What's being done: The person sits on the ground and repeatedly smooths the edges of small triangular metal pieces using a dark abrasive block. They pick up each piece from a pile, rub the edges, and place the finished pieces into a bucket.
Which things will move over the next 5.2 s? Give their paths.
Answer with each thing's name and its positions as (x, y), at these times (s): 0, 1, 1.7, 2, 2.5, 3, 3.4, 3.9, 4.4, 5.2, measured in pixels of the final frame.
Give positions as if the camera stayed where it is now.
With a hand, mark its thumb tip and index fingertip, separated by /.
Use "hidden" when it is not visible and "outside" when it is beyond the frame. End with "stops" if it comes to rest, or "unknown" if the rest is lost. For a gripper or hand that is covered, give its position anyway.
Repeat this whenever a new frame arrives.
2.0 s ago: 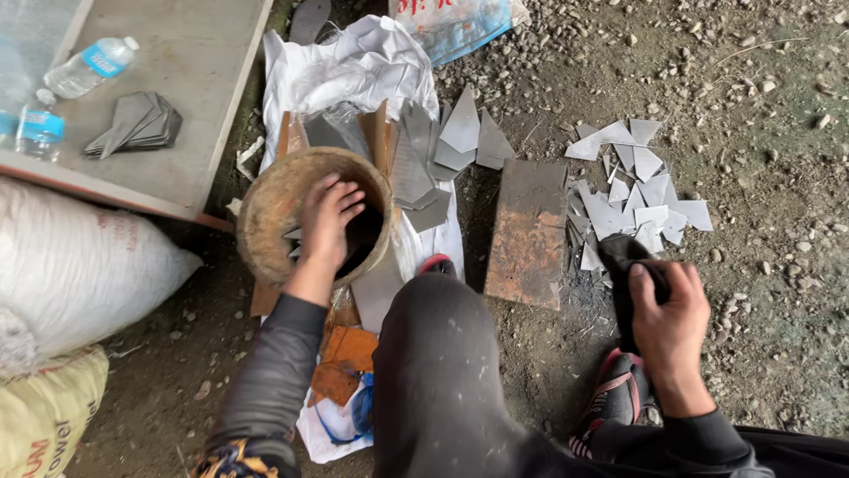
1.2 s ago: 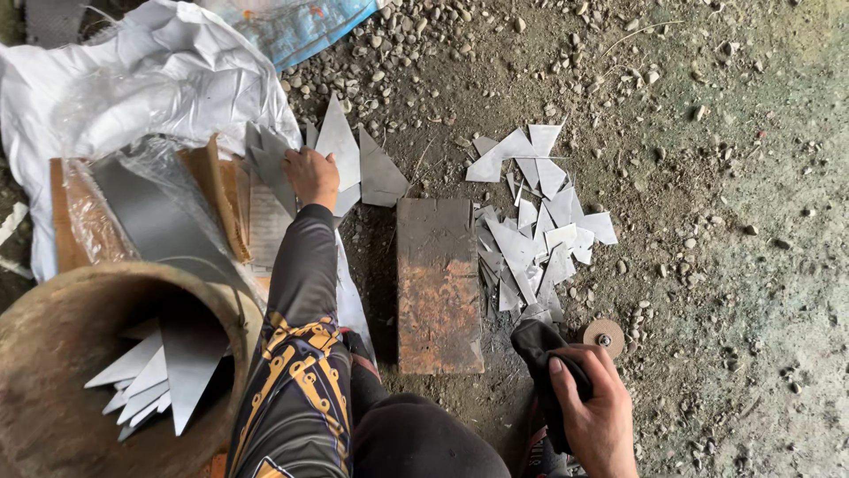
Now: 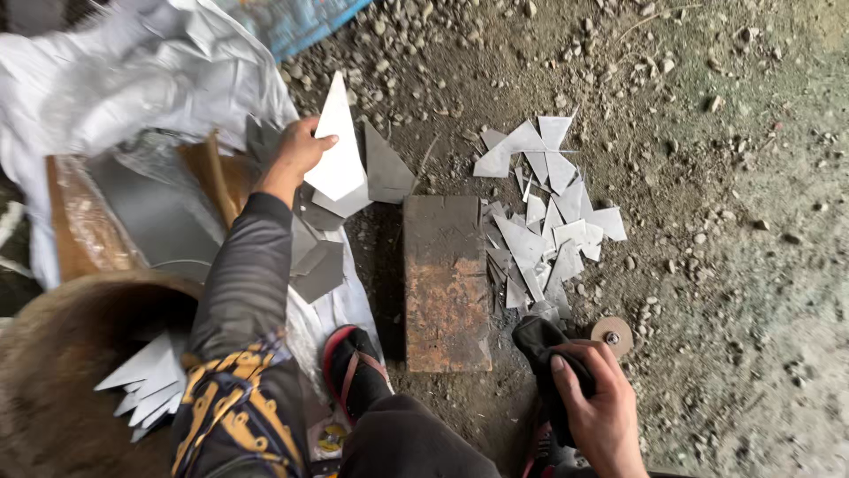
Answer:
dark abrasive pad: (549, 358) outside outside outside outside outside outside outside (636, 475) outside
triangular metal piece: (337, 149) outside outside outside outside outside outside outside outside outside
left hand: (338, 141)/(334, 131) outside outside/(561, 472) outside outside outside outside outside (461, 434)/(489, 413) outside
right hand: (557, 363)/(560, 353) outside outside outside outside outside outside outside (675, 464)/(650, 439) outside

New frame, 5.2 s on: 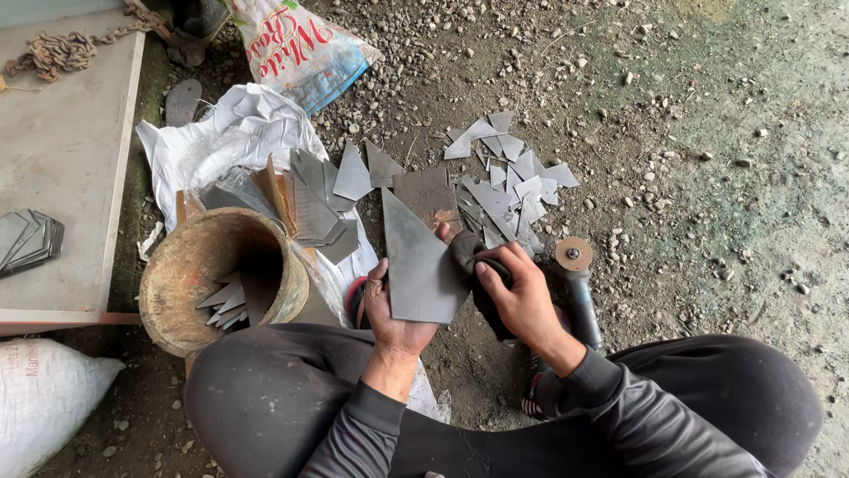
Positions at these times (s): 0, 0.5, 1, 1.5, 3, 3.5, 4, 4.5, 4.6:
dark abrasive pad: (478, 268) (426, 322) (447, 280) (452, 266) (430, 303) (514, 212) (435, 299) (535, 196) (557, 202)
triangular metal piece: (419, 266) (448, 269) (476, 261) (471, 283) (463, 259) (476, 314) (440, 256) (476, 317) (471, 314)
left hand: (379, 257)/(433, 227) (414, 265)/(467, 251) (442, 279)/(485, 271) (445, 273)/(482, 265) (426, 272)/(471, 252) (451, 291)/(506, 280) (406, 281)/(444, 236) (444, 294)/(508, 290) (431, 289)/(497, 281)
right hand: (478, 269)/(480, 262) (437, 353)/(431, 331) (455, 303)/(459, 285) (459, 284)/(463, 266) (438, 333)/(439, 312) (517, 222)/(526, 215) (447, 328)/(446, 309) (539, 211)/(547, 206) (568, 196)/(573, 198)

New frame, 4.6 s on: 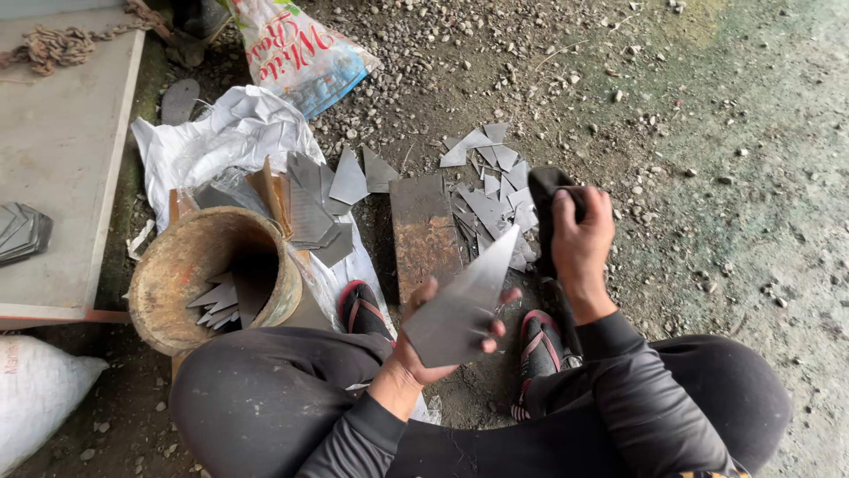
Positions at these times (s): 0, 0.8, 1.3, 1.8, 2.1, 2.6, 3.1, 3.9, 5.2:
dark abrasive pad: (550, 199) (529, 228) (495, 229) (488, 237) (487, 239) (491, 244) (486, 241) (543, 193) (449, 237)
triangular metal piece: (464, 308) (208, 281) (271, 298) (271, 298) (271, 298) (271, 298) (271, 298) hidden hidden
triangular metal piece: (348, 179) (348, 179) (348, 179) (348, 179) (365, 171) (365, 174) (366, 162) (245, 101) (449, 286)
left hand: (426, 283)/(490, 276) (200, 291)/(196, 293) (325, 219)/(325, 215) (362, 200)/(339, 198) (376, 201)/(355, 205) (374, 197)/(357, 193) (374, 183)/(368, 182) (179, 65)/(235, 48) (429, 256)/(469, 248)
right hand: (561, 194)/(566, 195) (540, 227)/(548, 230) (503, 232)/(508, 230) (494, 237)/(497, 233) (492, 240)/(495, 235) (496, 248)/(499, 244) (492, 242)/(495, 238) (574, 162)/(559, 160) (455, 258)/(464, 247)

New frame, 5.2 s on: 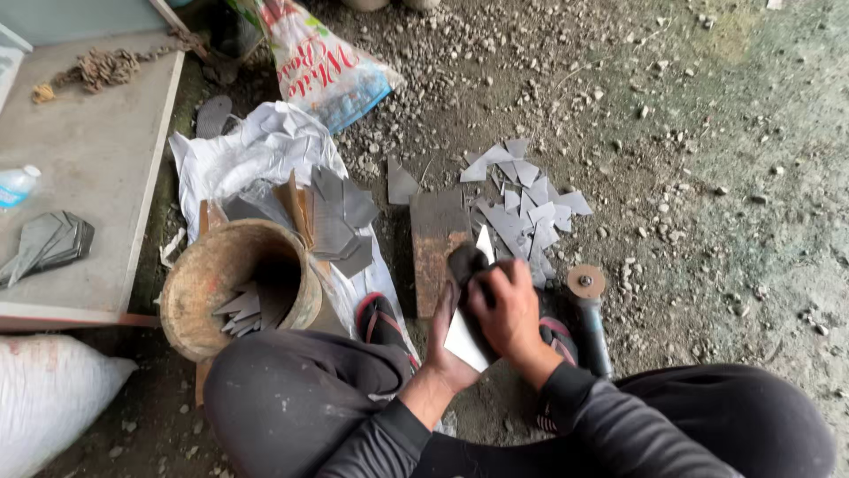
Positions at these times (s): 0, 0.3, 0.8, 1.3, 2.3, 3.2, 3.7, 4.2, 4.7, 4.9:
dark abrasive pad: (467, 268) (438, 320) (490, 249) (563, 213) (518, 231) (501, 272) (443, 318) (450, 295) (453, 289) (487, 249)
triangular metal piece: (468, 325) (465, 279) (479, 327) (481, 313) (489, 335) (465, 298) (468, 277) (470, 269) (475, 292) (482, 337)
left hand: (446, 286)/(487, 280) (430, 281)/(475, 260) (468, 295)/(504, 288) (461, 301)/(511, 282) (476, 316)/(519, 316) (435, 270)/(465, 264) (437, 279)/(488, 267) (444, 292)/(483, 278) (450, 292)/(494, 283) (465, 295)/(508, 292)
right hand: (473, 289)/(482, 279) (441, 348)/(447, 335) (490, 270)/(500, 260) (565, 215)/(577, 219) (517, 248)/(528, 242) (509, 264)/(505, 269) (452, 337)/(454, 320) (454, 315)/(460, 300) (459, 307)/(465, 294) (490, 265)/(498, 256)

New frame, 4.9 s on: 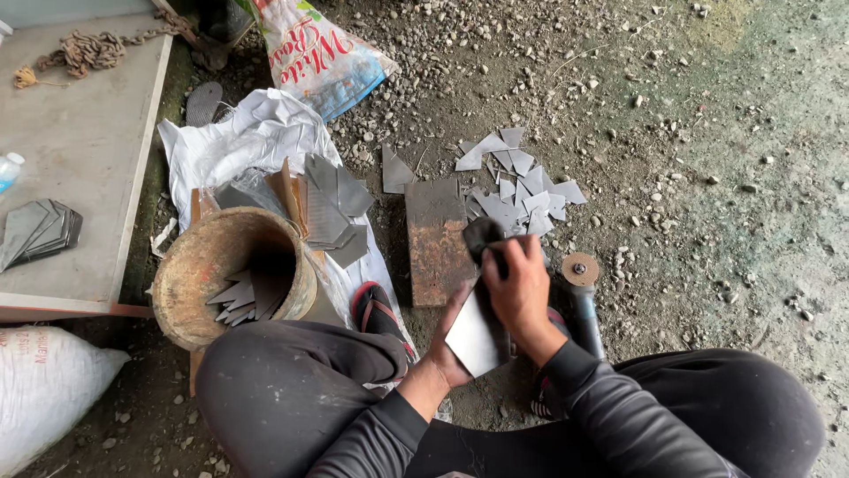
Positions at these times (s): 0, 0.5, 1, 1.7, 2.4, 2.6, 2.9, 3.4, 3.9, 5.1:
dark abrasive pad: (484, 242) (502, 235) (429, 324) (554, 208) (542, 230) (535, 228) (512, 229) (521, 248) (524, 249) (460, 262)
triangular metal piece: (478, 329) (439, 282) (441, 272) (382, 292) (255, 300) hidden hidden hidden hidden hidden
triangular metal piece: (395, 173) (395, 173) (395, 173) (395, 173) (395, 173) (395, 173) (395, 173) (395, 173) (400, 162) (479, 308)
left hand: (461, 288)/(504, 285) (414, 268)/(462, 243) (419, 284)/(457, 242) (356, 267)/(372, 265) (231, 299)/(230, 304) (255, 239)/(259, 241) (361, 194)/(354, 204) (404, 190)/(380, 191) (401, 189)/(383, 191) (407, 272)/(458, 253)
right hand: (487, 258)/(495, 249) (514, 257)/(519, 257) (435, 347)/(442, 332) (568, 198)/(571, 204) (551, 223)/(558, 225) (542, 225)/(547, 227) (518, 236)/(524, 234) (523, 251)/(528, 250) (526, 252)/(531, 251) (451, 293)/(457, 268)

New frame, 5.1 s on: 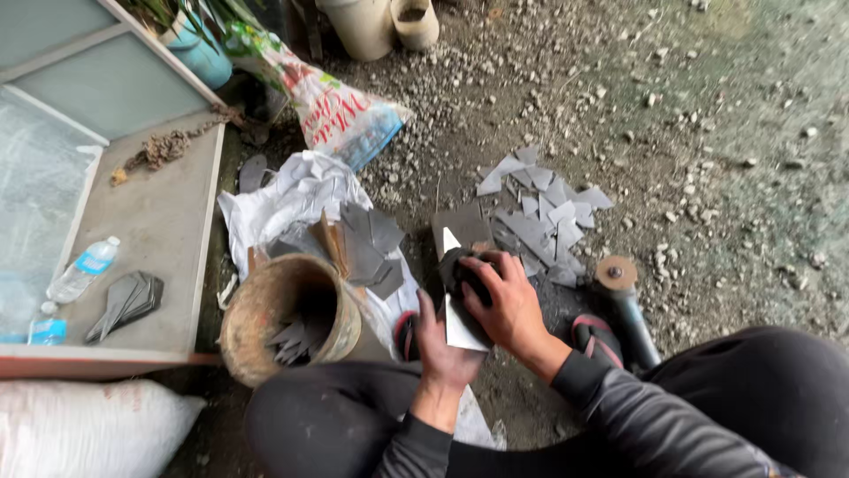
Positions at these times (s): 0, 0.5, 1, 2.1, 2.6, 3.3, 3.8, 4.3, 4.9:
dark abrasive pad: (462, 272) (437, 324) (462, 303) (539, 243) (481, 308) (463, 273) (474, 269) (475, 267) (444, 323)
triangular metal piece: (460, 305) (447, 281) (455, 274) (491, 320) (458, 292) (457, 321) (463, 329) (463, 332) (431, 286)
left hand: (417, 289)/(464, 265) (397, 293)/(454, 257) (444, 306)/(470, 266) (477, 328)/(491, 291) (451, 294)/(485, 281) (436, 289)/(479, 272) (445, 308)/(481, 291) (459, 313)/(490, 292) (417, 300)/(458, 254)
right hand: (458, 302)/(459, 278) (454, 333)/(452, 315) (469, 324)/(467, 307) (552, 227)/(549, 227) (481, 290)/(480, 285) (463, 301)/(470, 286) (473, 293)/(479, 278) (481, 288)/(487, 274) (463, 340)/(462, 326)

